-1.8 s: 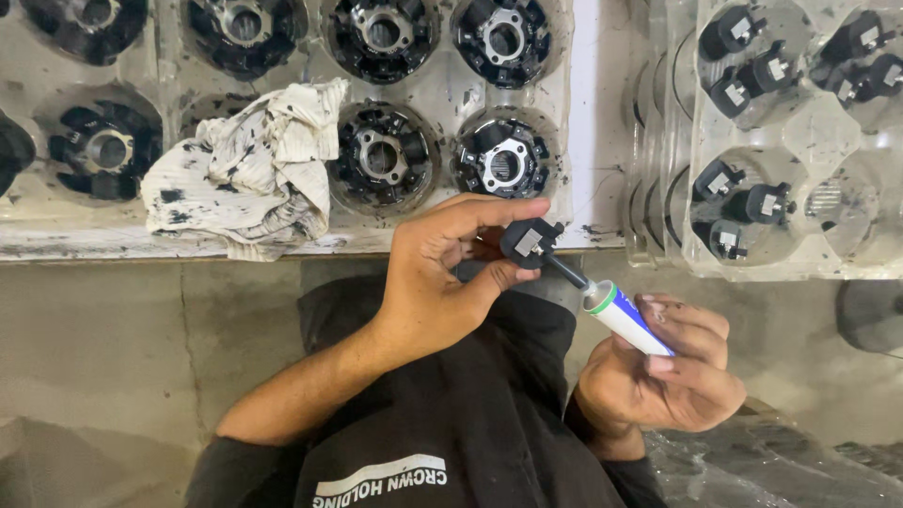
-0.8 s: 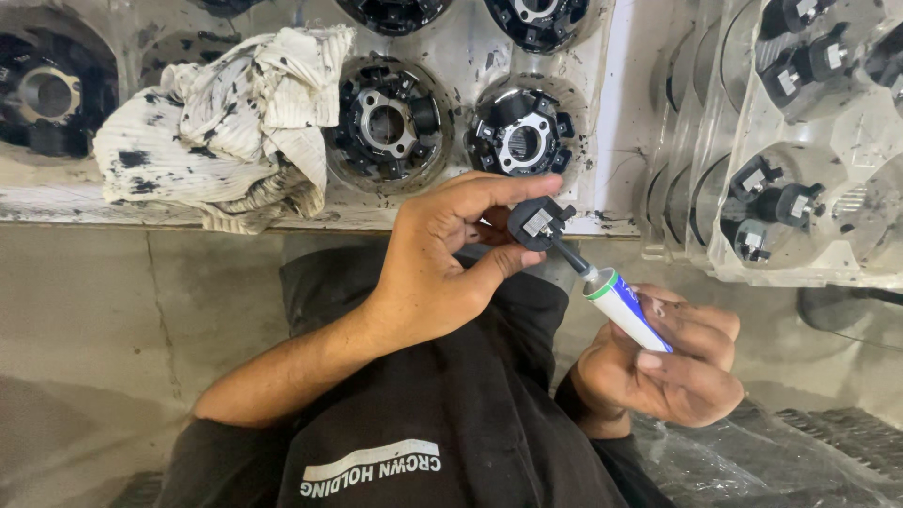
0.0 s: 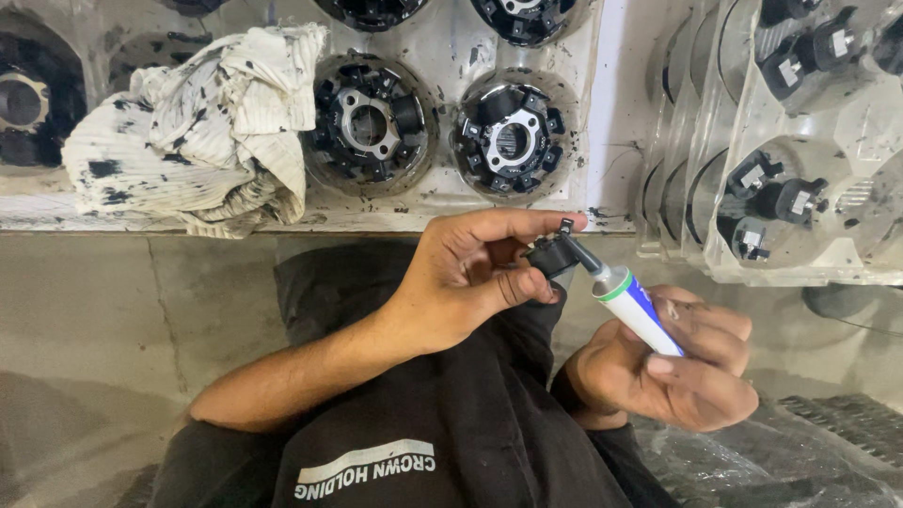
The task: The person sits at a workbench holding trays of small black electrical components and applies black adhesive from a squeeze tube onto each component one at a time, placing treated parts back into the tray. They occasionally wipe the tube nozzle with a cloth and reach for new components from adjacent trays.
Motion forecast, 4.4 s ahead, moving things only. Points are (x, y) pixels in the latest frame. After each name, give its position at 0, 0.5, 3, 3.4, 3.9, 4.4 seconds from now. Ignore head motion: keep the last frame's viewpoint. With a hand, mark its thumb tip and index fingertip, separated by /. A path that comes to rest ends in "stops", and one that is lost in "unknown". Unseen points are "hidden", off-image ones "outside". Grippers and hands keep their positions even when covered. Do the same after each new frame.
white and blue adhesive tube: (635, 309) (631, 299) (710, 325) (664, 302) (637, 308) (647, 320)
small black coil with metal tab: hidden hidden hidden (565, 252) (562, 215) (585, 210)
left hand: (538, 278)/(563, 221) (526, 260)/(555, 216) unknown
right hand: (648, 297)/(682, 356) (648, 291)/(672, 342) (708, 346)/(738, 368) (665, 317)/(705, 343) (640, 304)/(683, 349) (647, 302)/(701, 351)

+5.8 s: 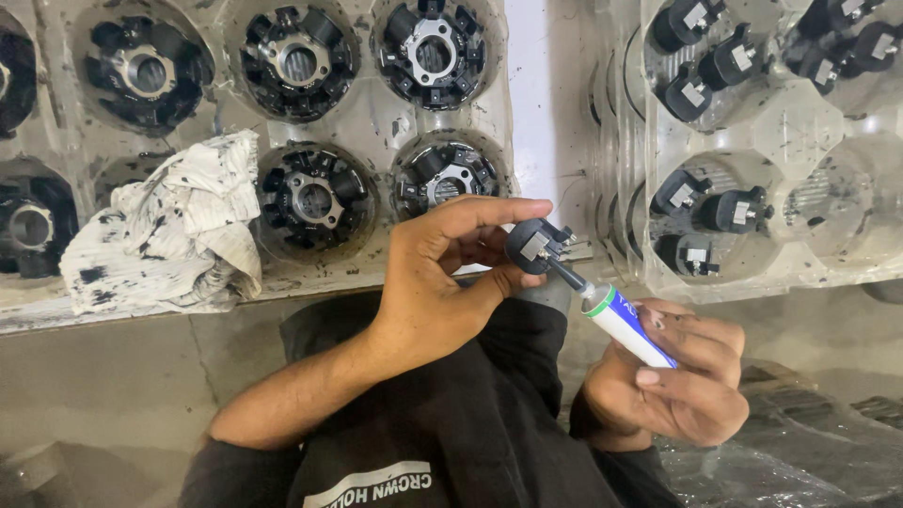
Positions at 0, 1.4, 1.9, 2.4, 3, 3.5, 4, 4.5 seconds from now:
white and blue adhesive tube: (622, 323) (626, 326) (618, 321) (606, 329) (606, 340) (614, 361) (598, 338) (597, 334)
small black coil with metal tab: (535, 246) (523, 259) (518, 261) (500, 266) (500, 281) (519, 285) (530, 287) (527, 279)
left hand: (528, 273)/(543, 207) (518, 284)/(533, 225) (517, 288)/(527, 230) (504, 289)/(505, 237) (492, 307)/(500, 252) (505, 309)/(523, 261) (507, 311)/(527, 264) (500, 294)/(529, 255)
right hand: (627, 331)/(659, 362) (624, 330)/(674, 366) (612, 327)/(663, 364) (608, 334)/(660, 361) (597, 340)/(656, 376) (632, 361)/(673, 398) (610, 346)/(620, 378) (611, 334)/(616, 372)

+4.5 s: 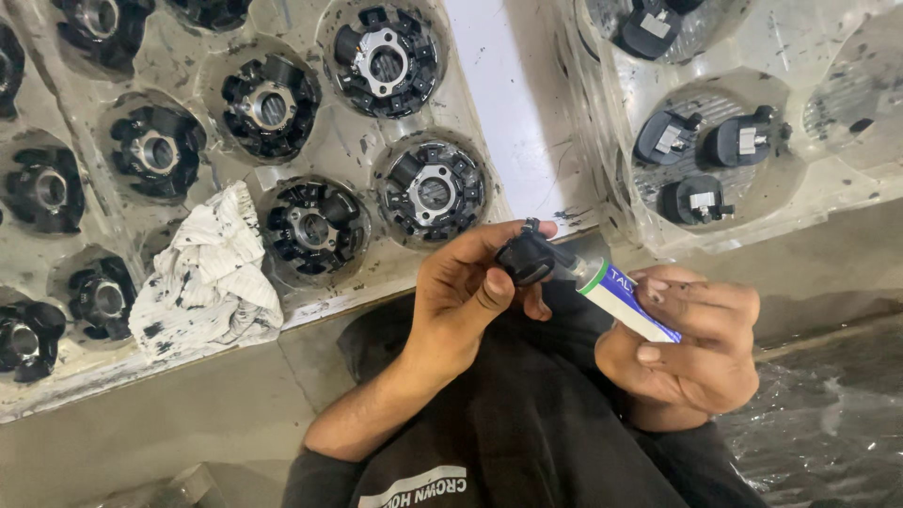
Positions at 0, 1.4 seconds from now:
white and blue adhesive tube: (621, 299) (700, 255)
right hand: (636, 296)/(648, 336) (696, 261)/(744, 291)

